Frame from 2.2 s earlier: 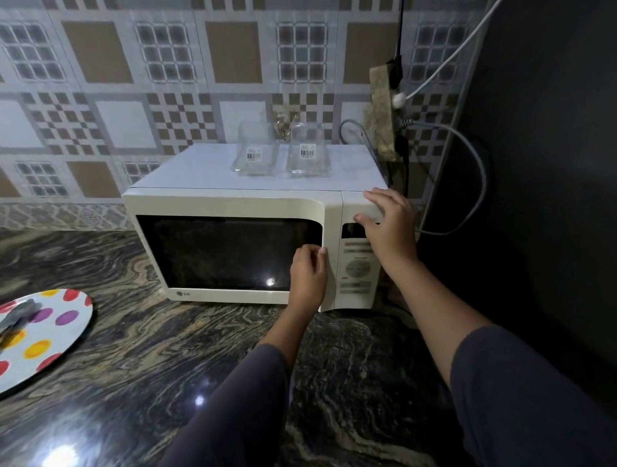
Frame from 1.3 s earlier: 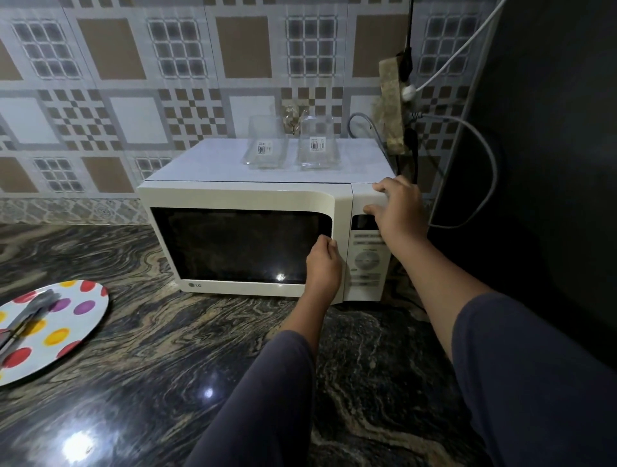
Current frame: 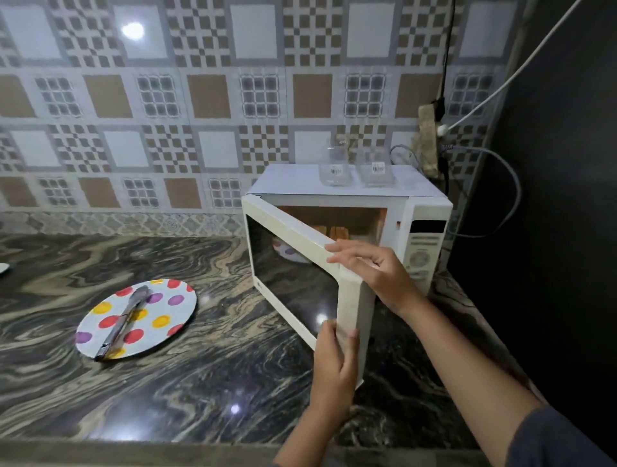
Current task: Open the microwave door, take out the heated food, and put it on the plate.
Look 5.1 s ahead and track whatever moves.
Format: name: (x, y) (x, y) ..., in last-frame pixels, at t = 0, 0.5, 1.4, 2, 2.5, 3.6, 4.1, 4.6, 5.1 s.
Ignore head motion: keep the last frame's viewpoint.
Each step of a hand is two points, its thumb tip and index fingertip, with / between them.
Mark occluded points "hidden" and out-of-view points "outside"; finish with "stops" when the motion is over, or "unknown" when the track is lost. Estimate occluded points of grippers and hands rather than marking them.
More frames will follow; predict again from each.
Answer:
white microwave door: (301, 279) (233, 302) (195, 308) (197, 293) stops
polka-dot plate: (137, 318) (137, 318) (137, 318) (141, 318) (165, 331) (49, 449) outside outside outside
left hand: (356, 326)/(353, 339) (201, 373)/(221, 360) (129, 368)/(153, 368) (62, 315)/(77, 310) (99, 321)/(99, 310) outside outside outside (297, 453)/(300, 429)
right hand: (338, 257)/(325, 264) (174, 305)/(188, 288) (112, 290)/(136, 287) (123, 307)/(141, 293) (186, 318)/(197, 311) (82, 461)/(116, 425) outside outside outside

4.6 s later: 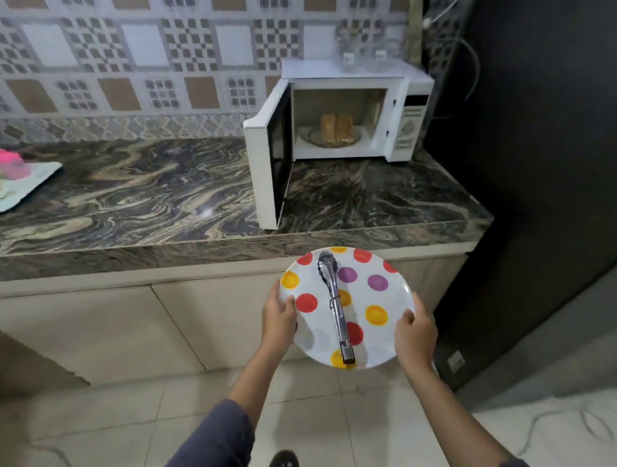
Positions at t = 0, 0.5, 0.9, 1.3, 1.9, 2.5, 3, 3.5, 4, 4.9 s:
polka-dot plate: (347, 307) (389, 231) (364, 195) (350, 185) stops
metal tongs: (337, 307) (337, 307) (337, 307) (337, 307) (337, 307) (348, 171) (344, 148) (341, 156) (340, 147) (342, 118)
left hand: (292, 296)/(286, 277) (350, 217)/(348, 210) (332, 188)/(326, 183) (319, 186)/(315, 179) (315, 194)/(314, 189) (322, 196)/(319, 194) (331, 142)/(333, 147) (316, 134)/(321, 141) (321, 130)/(325, 137) (313, 186)/(308, 179)
right hand: (410, 311)/(411, 292) (441, 232)/(441, 223) (404, 194)/(405, 191) (384, 184)/(383, 182) (380, 186)/(383, 184) (348, 183)/(349, 186) (345, 171)/(347, 171) (350, 188)/(355, 190) (343, 170)/(346, 177) (341, 146)/(348, 151)

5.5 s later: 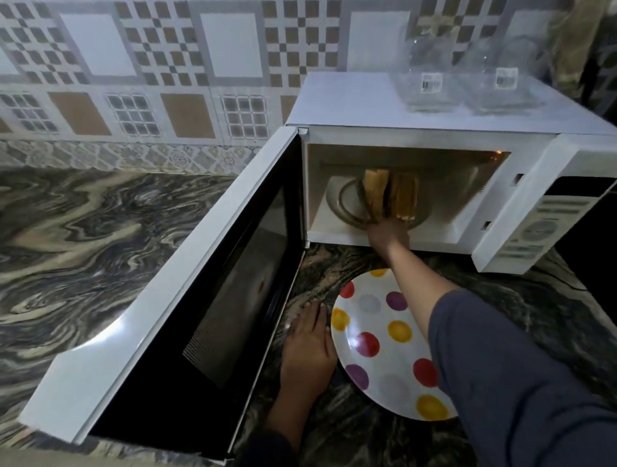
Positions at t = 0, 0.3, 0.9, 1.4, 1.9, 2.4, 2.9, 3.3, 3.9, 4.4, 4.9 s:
metal tongs: (376, 207) (382, 210) (433, 319) (464, 355) (442, 272) (413, 205) (409, 197) (413, 200) (424, 285) (438, 350) (439, 354)
toasted sandwich: (376, 191) (380, 193) (430, 288) (458, 326) (461, 330) stops
toasted sandwich: (404, 195) (404, 195) (404, 195) (404, 195) (404, 195) (404, 195) (405, 190) (407, 192) (407, 260) (425, 326) (428, 329)
left hand: (331, 332)/(327, 315) (332, 331)/(328, 316) (328, 326)/(324, 302) (327, 326)/(321, 303) (326, 325)/(322, 300) (329, 329)/(324, 309) (329, 331)/(325, 312) (328, 331)/(323, 313) (329, 326)/(324, 303) stops
right hand: (372, 224)/(376, 226) (379, 226)/(385, 229) (440, 349)/(453, 348) (462, 392)/(488, 400) (436, 307)/(464, 304) (409, 220)/(412, 227) (406, 213)/(406, 224) (413, 210)/(418, 225) (422, 296)/(428, 308) (436, 376)/(454, 364) (432, 382)/(453, 373)

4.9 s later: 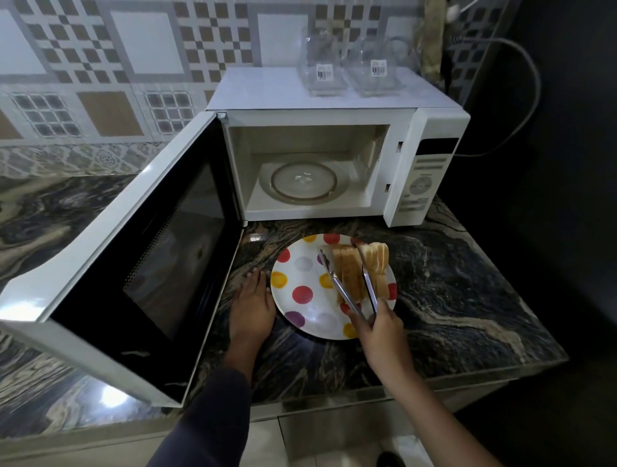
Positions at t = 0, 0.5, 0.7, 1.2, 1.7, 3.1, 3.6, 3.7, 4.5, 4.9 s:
metal tongs: (355, 287) (353, 293) (353, 293) (359, 325) (345, 268) (313, 216) (316, 211) (324, 207) (318, 286) (317, 291)
left hand: (268, 286)/(262, 269) (268, 287)/(262, 271) (268, 286)/(263, 270) (267, 286)/(263, 269) (283, 240)/(307, 245) (271, 189)/(283, 186) (286, 187)/(300, 184) (306, 189)/(321, 187) (264, 305)/(265, 290) (270, 306)/(269, 287)
right hand: (348, 305)/(367, 300) (349, 317)/(369, 305) (347, 317)/(364, 315) (354, 363)/(371, 368) (340, 317)/(348, 311) (355, 262)/(356, 245) (341, 250)/(341, 236) (334, 239)/(332, 233) (297, 282)/(308, 286) (297, 287)/(307, 275)

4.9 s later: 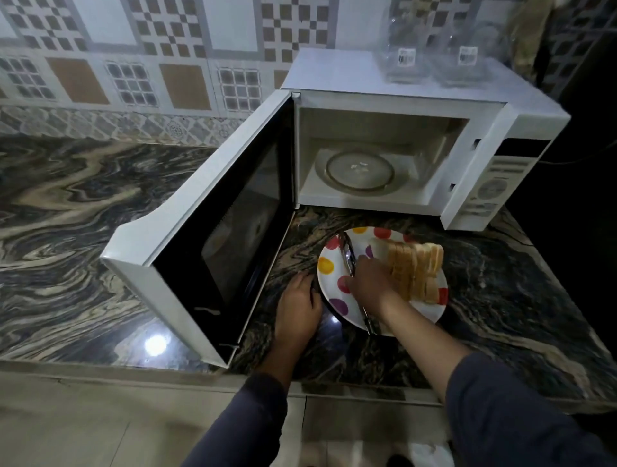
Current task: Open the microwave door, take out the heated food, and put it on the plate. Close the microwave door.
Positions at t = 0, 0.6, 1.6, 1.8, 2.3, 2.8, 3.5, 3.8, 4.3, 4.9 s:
polka-dot plate: (382, 281) (382, 281) (379, 284) (386, 288) (400, 335) (407, 448) outside outside outside (85, 300)
metal tongs: (358, 283) (371, 281) (371, 292) stops
left hand: (315, 289)/(316, 270) (316, 287)/(317, 270) (322, 280)/(322, 268) (330, 282)/(331, 268) (342, 334)/(345, 313) outside outside outside outside outside
right hand: (345, 275)/(355, 265) (363, 240)/(371, 229) (445, 291)/(441, 288) (453, 295)/(451, 291) (481, 347)/(474, 329) (516, 456)/(499, 426) outside outside outside/(38, 434) (123, 275)/(126, 258)

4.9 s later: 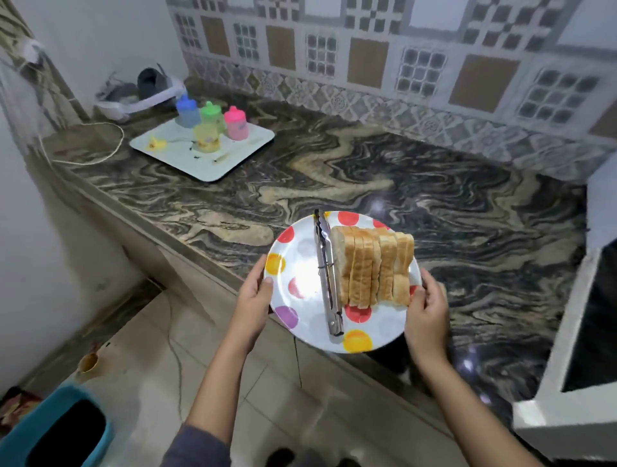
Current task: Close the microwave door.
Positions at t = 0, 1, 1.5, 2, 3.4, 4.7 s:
white microwave door: (583, 356) (583, 356) (583, 356) (583, 356) outside outside
polka-dot plate: (342, 282) (406, 254) (403, 252) (410, 236) stops
left hand: (274, 276)/(277, 253) (356, 211)/(368, 202) (349, 220)/(361, 210) (548, 156)/(587, 142) outside outside
right hand: (423, 287)/(420, 267) (462, 274)/(466, 265) (454, 275)/(460, 267) outside outside outside

